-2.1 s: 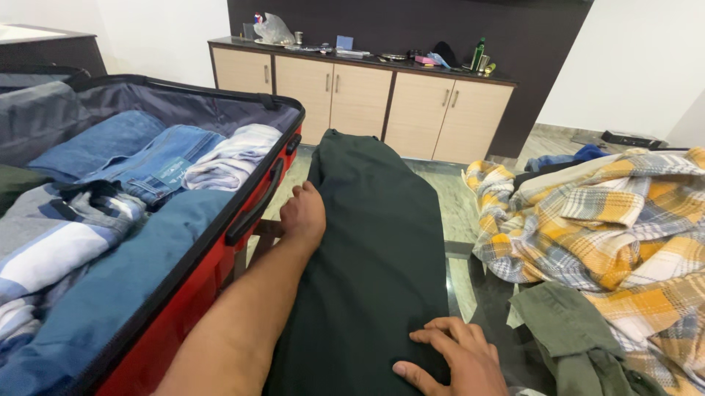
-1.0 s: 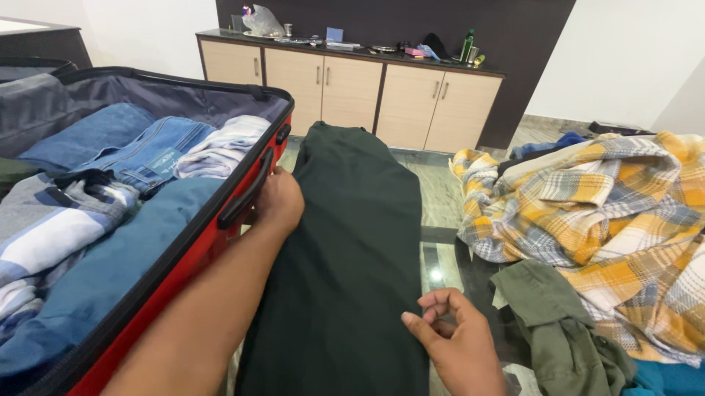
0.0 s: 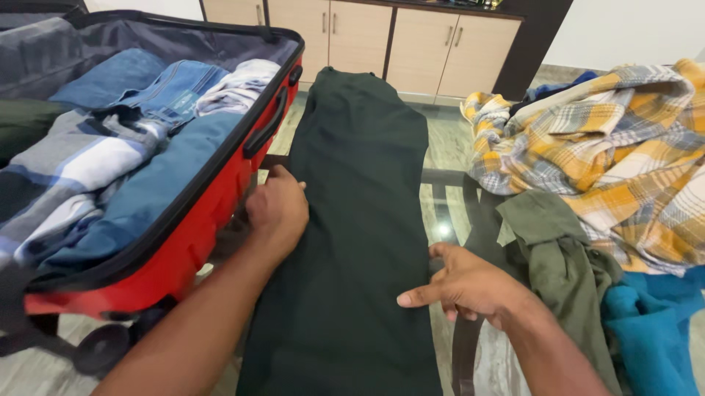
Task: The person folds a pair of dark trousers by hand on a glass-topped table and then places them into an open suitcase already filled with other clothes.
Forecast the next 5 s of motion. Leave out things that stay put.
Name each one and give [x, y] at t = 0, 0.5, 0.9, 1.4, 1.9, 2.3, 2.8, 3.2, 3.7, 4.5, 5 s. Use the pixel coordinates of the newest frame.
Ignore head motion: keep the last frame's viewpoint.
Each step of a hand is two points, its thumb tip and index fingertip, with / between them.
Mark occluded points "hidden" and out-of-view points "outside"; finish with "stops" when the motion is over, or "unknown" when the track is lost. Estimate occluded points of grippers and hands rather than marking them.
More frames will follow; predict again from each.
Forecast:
dark green trousers: [355, 231] [364, 242] [366, 252] [357, 233] [358, 234] [351, 224] [343, 226] [338, 226] [336, 220] [338, 196] [340, 199]
left hand: [300, 183]/[279, 180] [308, 221]/[288, 201] [316, 208]/[287, 194] [313, 239]/[292, 201] [311, 234]/[286, 204] [310, 222]/[300, 210] [312, 222]/[302, 212] outside/[338, 334] [338, 376]/[349, 340] [304, 345]/[337, 248] [315, 262]/[313, 232]
right hand: [403, 299]/[427, 258] [418, 312]/[440, 303] [420, 283]/[445, 289] [415, 260]/[433, 261] [416, 261]/[433, 263] [381, 288]/[400, 252] [384, 346]/[388, 260] [395, 364]/[388, 270] outside/[398, 338] [412, 261]/[413, 234] [400, 274]/[407, 244]

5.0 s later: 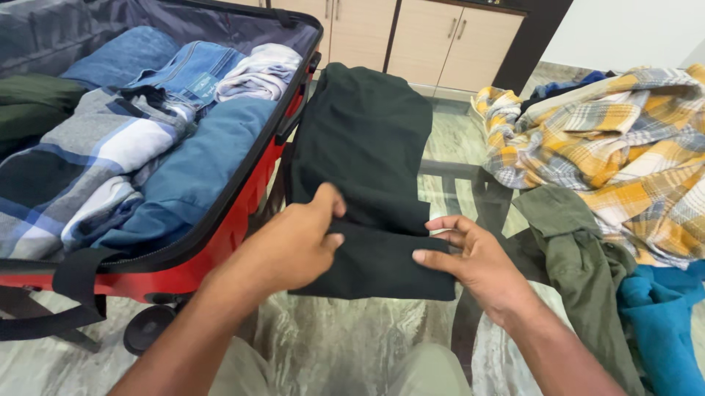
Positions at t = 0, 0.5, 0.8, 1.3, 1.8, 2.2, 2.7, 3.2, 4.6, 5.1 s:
dark green trousers: [363, 181] [355, 194] [354, 191] [353, 190] [363, 196] [367, 186] [368, 180] [365, 179] [371, 168] [373, 175]
left hand: [341, 243]/[337, 213] [318, 289]/[308, 263] [345, 314]/[343, 269] [347, 323]/[349, 301] [332, 358]/[341, 313] [326, 284]/[331, 251] [328, 235]/[305, 217] [380, 307]/[365, 221] [339, 267]/[343, 219] [334, 224]/[313, 209]
right hand: [422, 257]/[427, 228] [418, 282]/[433, 265] [417, 299]/[434, 269] [408, 348]/[392, 293] [425, 335]/[404, 313] [424, 271]/[412, 255] [418, 245]/[422, 232] [405, 274]/[420, 229] [419, 256]/[414, 236] [423, 261]/[424, 242]

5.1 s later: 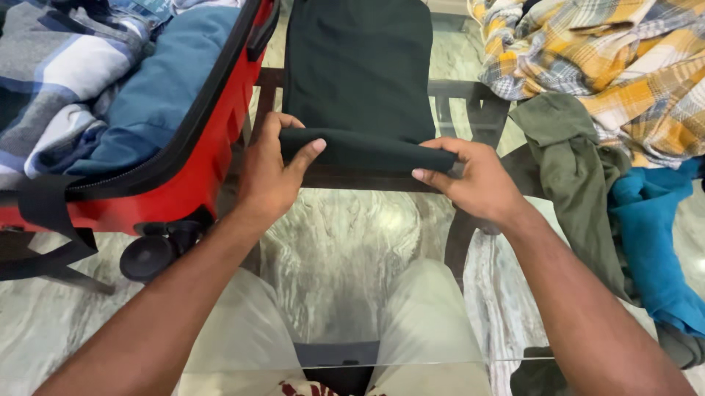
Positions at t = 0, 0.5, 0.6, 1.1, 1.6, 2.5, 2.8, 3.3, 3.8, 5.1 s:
dark green trousers: [359, 86] [373, 118] [374, 122] [375, 107] [374, 94] [368, 77] [365, 78] [368, 111] [366, 111] [367, 103]
left hand: [322, 144]/[298, 130] [343, 191]/[325, 178] [346, 193]/[331, 182] [337, 177]/[308, 147] [389, 252]/[369, 166] [338, 180]/[312, 114] [326, 149]/[297, 130] [327, 168]/[286, 149] [319, 185]/[275, 159] [280, 211]/[267, 162]
right hand: [416, 176]/[416, 157] [447, 236]/[447, 225] [455, 240]/[450, 226] [431, 190]/[438, 179] [381, 233]/[391, 164] [433, 152]/[438, 125] [428, 174]/[440, 120] [437, 189]/[428, 165] [462, 202]/[489, 203] [447, 212]/[468, 216]

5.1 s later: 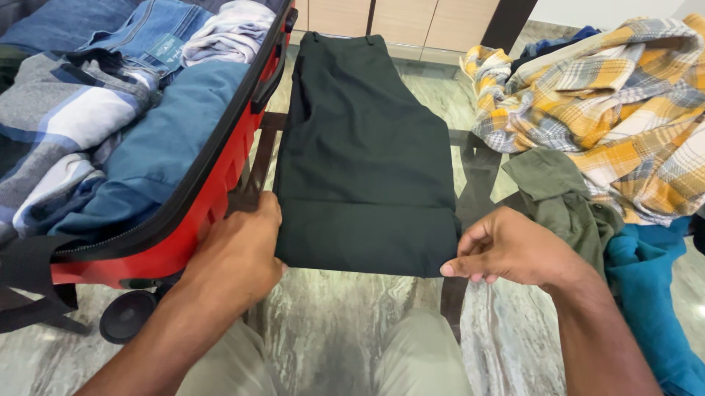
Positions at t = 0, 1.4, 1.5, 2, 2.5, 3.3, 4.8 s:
dark green trousers: [363, 163] [364, 166] [364, 166] [360, 167] [361, 159] [358, 148] [355, 178]
left hand: [275, 267]/[263, 217] [317, 263]/[301, 199] [354, 262]/[335, 193] [374, 292]/[350, 207] [364, 288]/[353, 203] [317, 201]/[285, 171] [293, 208]/[270, 196]
right hand: [443, 270]/[464, 274] [464, 252]/[481, 238] [447, 235]/[467, 208] [384, 251]/[393, 200] [410, 287]/[398, 217] [432, 228]/[435, 176] [451, 227]/[454, 233]

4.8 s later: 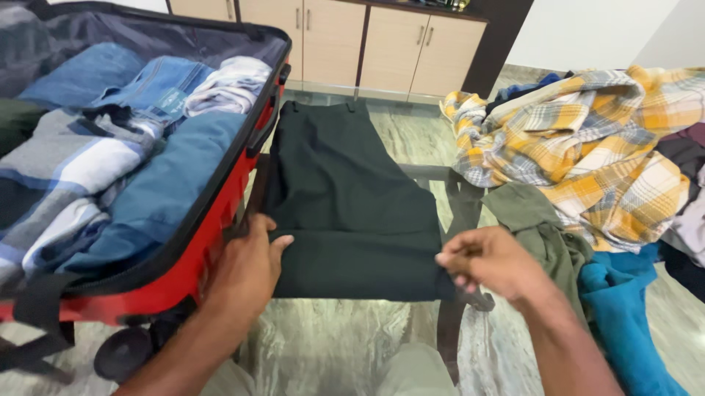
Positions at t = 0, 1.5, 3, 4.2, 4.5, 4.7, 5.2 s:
dark green trousers: [350, 211] [346, 205] [370, 211] [365, 227] [372, 223] [373, 222] [368, 217]
left hand: [292, 240]/[271, 229] [343, 233]/[317, 201] [410, 156]/[379, 126] [363, 169]/[341, 144] [372, 263]/[356, 219] [373, 317]/[357, 237] [355, 308]/[353, 253]
right hand: [440, 257]/[443, 263] [375, 268]/[386, 220] [373, 285]/[376, 236] [384, 267]/[394, 226] [401, 243]/[401, 219] [408, 236]/[403, 218] [439, 327]/[407, 250]

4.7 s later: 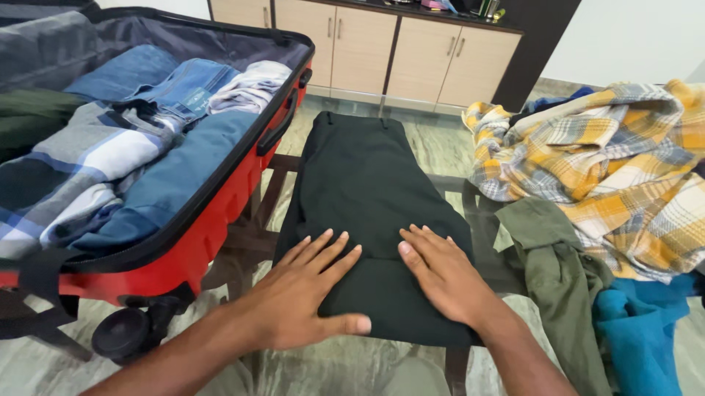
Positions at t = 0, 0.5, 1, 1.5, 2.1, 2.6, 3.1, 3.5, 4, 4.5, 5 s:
dark green trousers: [372, 233] [366, 227] [365, 204] [354, 215] [348, 225] stops
left hand: [363, 330]/[354, 248] [345, 319]/[349, 263] [314, 258]/[299, 223] [296, 215]/[269, 203] [287, 259]/[243, 233] [243, 291]/[245, 279] [263, 274]/[239, 208] [260, 253]/[255, 231] [349, 265]/[334, 219] [342, 305]/[325, 224] [329, 303]/[312, 215]
right hand: [407, 249]/[405, 231] [432, 346]/[405, 263] [443, 248]/[446, 223] [435, 244]/[450, 213] [458, 264]/[477, 268] [452, 306]/[473, 308] [456, 260]/[469, 277] [438, 255]/[450, 277] [364, 271]/[383, 221] [396, 259]/[415, 222] [393, 316]/[399, 231]

